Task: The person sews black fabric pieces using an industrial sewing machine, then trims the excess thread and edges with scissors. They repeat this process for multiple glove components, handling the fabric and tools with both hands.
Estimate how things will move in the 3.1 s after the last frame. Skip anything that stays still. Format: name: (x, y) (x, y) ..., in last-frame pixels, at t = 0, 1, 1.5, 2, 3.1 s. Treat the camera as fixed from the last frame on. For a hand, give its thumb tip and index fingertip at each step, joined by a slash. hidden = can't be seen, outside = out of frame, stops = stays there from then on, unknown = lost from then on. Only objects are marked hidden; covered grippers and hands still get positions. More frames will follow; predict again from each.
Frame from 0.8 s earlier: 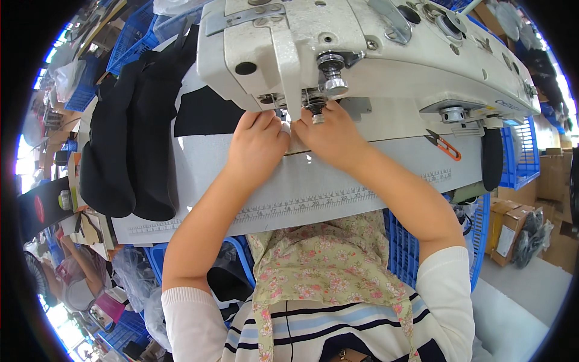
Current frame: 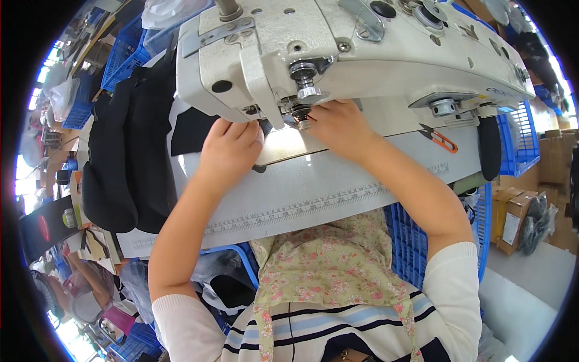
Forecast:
black fabric glove piece: (201, 129) (213, 150) (210, 132) (204, 151) (223, 147)
left hand: (254, 143)/(256, 135) (273, 147)/(271, 145) (251, 152)/(253, 141) (267, 155)/(267, 145) (272, 150)/(270, 144)
right hand: (314, 128)/(312, 123) (295, 136)/(299, 134) (319, 128)/(316, 120) (307, 136)/(306, 133) (300, 142)/(298, 136)

